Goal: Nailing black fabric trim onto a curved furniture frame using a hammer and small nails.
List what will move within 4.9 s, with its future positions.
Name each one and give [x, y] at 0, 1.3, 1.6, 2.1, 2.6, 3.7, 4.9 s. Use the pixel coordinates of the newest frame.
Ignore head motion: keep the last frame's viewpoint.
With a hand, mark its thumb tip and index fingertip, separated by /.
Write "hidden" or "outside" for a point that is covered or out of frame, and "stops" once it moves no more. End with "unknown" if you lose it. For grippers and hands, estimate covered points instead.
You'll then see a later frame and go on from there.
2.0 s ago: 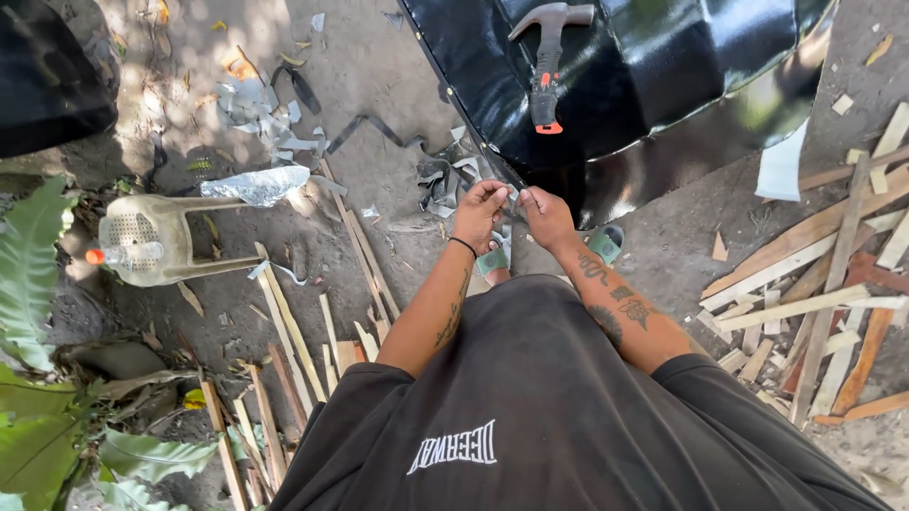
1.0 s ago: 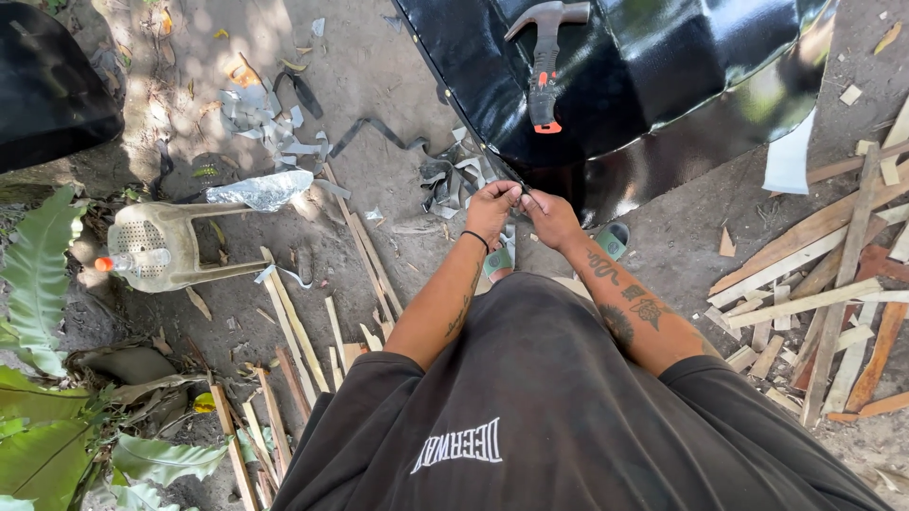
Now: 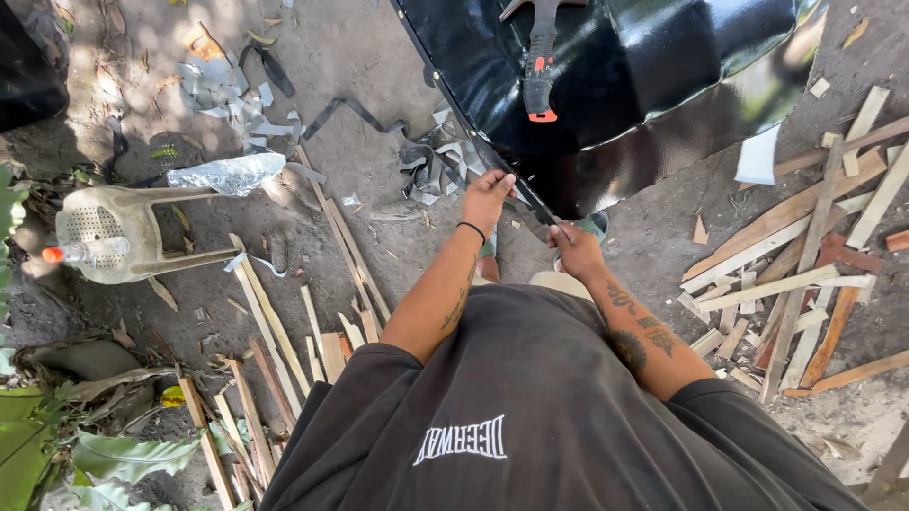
claw hammer with black and orange handle: [541, 51] [507, 218] [490, 233] [485, 229] [482, 229] [500, 218] [530, 140]
long black fabric trim strip: [537, 204] [557, 218] [559, 216] [559, 216] [562, 220] [565, 218] [571, 216]
left hand: [511, 173]/[512, 180] [514, 216]/[522, 221] [491, 227]/[493, 219] [497, 226]/[507, 221] [495, 228]/[490, 218] [511, 218]/[526, 218] [543, 143]/[549, 145]
right hand: [554, 225]/[546, 239] [559, 224]/[579, 230] [560, 224]/[586, 231] [559, 224]/[581, 234] [561, 225]/[584, 231] stops

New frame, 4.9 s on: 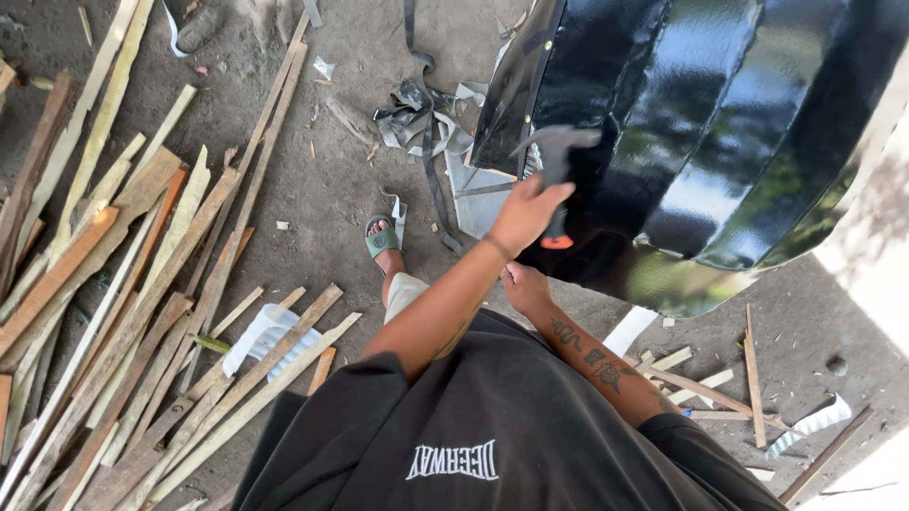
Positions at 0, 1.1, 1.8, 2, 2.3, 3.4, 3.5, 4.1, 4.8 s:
claw hammer with black and orange handle: [554, 177] [637, 142] stops
long black fabric trim strip: [507, 263] [507, 228] [503, 243] [500, 243] [500, 247] [497, 252] [497, 253] [497, 251] [499, 221]
left hand: [570, 189]/[565, 195] [436, 192]/[443, 186] [492, 220]/[491, 221] [491, 235]/[495, 228] [496, 241]/[497, 241] [501, 241]/[501, 243] [500, 241]/[500, 244] [494, 239]/[497, 233] [637, 178]/[610, 160]
right hand: [501, 268]/[509, 281] [510, 235]/[493, 237] [498, 248]/[483, 261] [494, 248]/[486, 265] [491, 247]/[491, 264] [489, 257]/[486, 275] [490, 260]/[486, 277] [487, 257]/[489, 273] [496, 273]/[502, 285]

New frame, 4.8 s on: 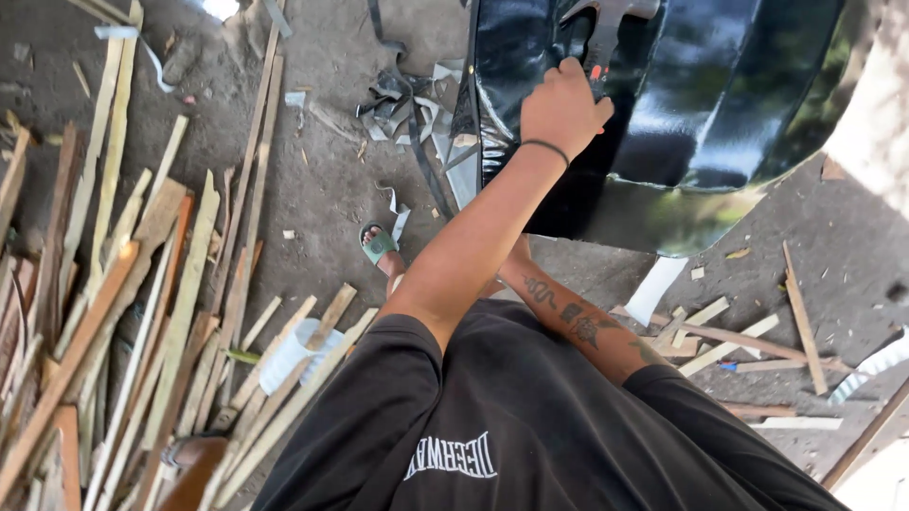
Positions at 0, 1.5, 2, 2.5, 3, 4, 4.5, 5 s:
claw hammer with black and orange handle: [599, 57] [455, 233] [449, 233] [444, 241] [455, 245] [390, 246] [539, 120] [678, 51]
long black fabric trim strip: [480, 182] [485, 220] [485, 221] [487, 223] [487, 226] [558, 313] [659, 279] [762, 244]
left hand: [605, 102]/[573, 88] [460, 243]/[472, 249] [452, 244]/[455, 243] [448, 247]/[464, 255] [461, 251]/[474, 259] [407, 244]/[404, 252] [574, 150]/[543, 154] [519, 103]/[518, 102]
right hand: [486, 236]/[494, 246] [476, 233]/[495, 241] [476, 234]/[497, 243] [478, 240]/[504, 247] [483, 242]/[504, 246] [653, 445]/[664, 449] unknown

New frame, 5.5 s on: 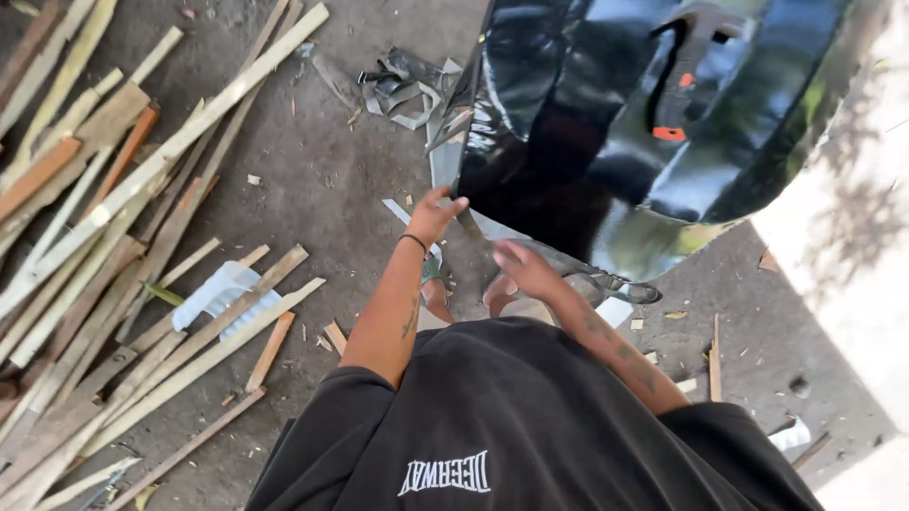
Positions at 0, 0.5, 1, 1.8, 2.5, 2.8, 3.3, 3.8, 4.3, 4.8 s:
long black fabric trim strip: [477, 231] [462, 202] [471, 206] [477, 206] [483, 215] [483, 219] [499, 227] [501, 228] stops
left hand: [471, 200]/[457, 191] [427, 268]/[434, 263] [407, 255]/[418, 249] [475, 190]/[476, 188] [479, 214]/[477, 200] [457, 229]/[458, 221] [484, 222]/[485, 220] [493, 224]/[493, 221] [498, 220]/[497, 218] [500, 220]/[498, 218]
right hand: [492, 249]/[495, 237] [458, 203]/[450, 206] [465, 209]/[463, 211] [469, 211]/[470, 223] [482, 219]/[485, 231] [482, 223]/[497, 242] [501, 231]/[518, 253] [499, 234]/[518, 254] [498, 237]/[518, 254] [505, 241]/[521, 261]

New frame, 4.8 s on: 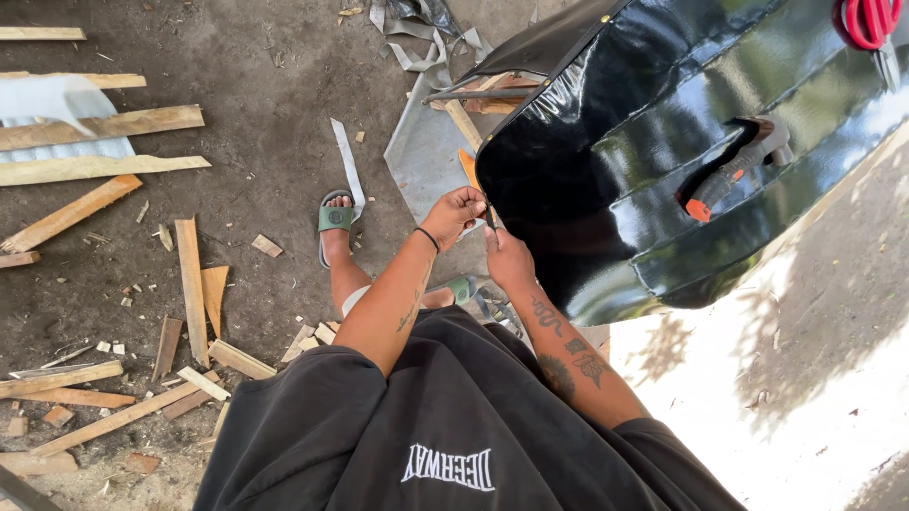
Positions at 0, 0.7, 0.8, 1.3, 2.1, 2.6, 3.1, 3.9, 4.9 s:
claw hammer with black and orange handle: [734, 169] [734, 169] [734, 169] [734, 169] [450, 258] [466, 260] [457, 245] [432, 257] [480, 237]
long black fabric trim strip: [490, 219] [508, 234] [507, 233] [508, 237] [518, 255] [519, 257] [538, 287] stops
left hand: [487, 204]/[485, 201] [488, 208]/[488, 193] [471, 195]/[469, 183] [731, 210]/[707, 156] [460, 257]/[464, 257] [471, 255]/[481, 256] [486, 255]/[471, 250] [455, 256]/[448, 254] [499, 244]/[494, 246]
right hand: [490, 226]/[490, 254] [515, 250]/[510, 278] [514, 251]/[513, 280] [510, 254]/[517, 277] [517, 259]/[521, 280] [515, 263]/[528, 279] [540, 294]/[537, 308] stops

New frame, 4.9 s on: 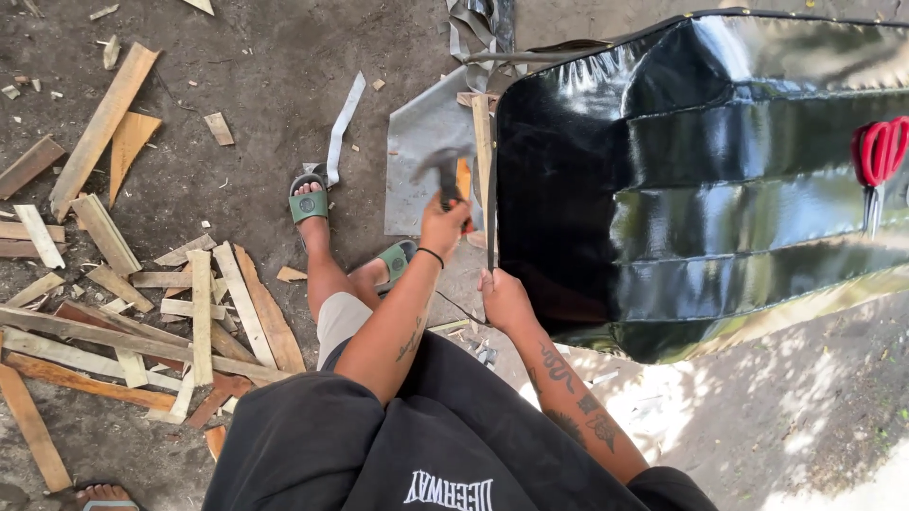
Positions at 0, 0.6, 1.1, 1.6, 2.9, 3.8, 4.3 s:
claw hammer with black and orange handle: [450, 192] [445, 181] [460, 184] [419, 199] [753, 178] [814, 284] [814, 284]
long black fabric trim strip: [491, 255] [491, 247] [491, 251] [489, 255] [626, 431] [695, 389] [695, 389]
clear plastic tub of nails: hidden outside outside outside outside outside [894, 254]
left hand: [469, 203]/[462, 202] [473, 191]/[461, 188] [480, 204]/[473, 199] [430, 215]/[423, 212] [716, 197]/[711, 150] [610, 277]/[589, 252] [647, 257]/[635, 235]
right hand: [485, 269]/[482, 290] [483, 263]/[480, 285] [484, 266]/[480, 287] [479, 275]/[487, 296] [647, 447]/[659, 449] outside [881, 289]/[880, 276]

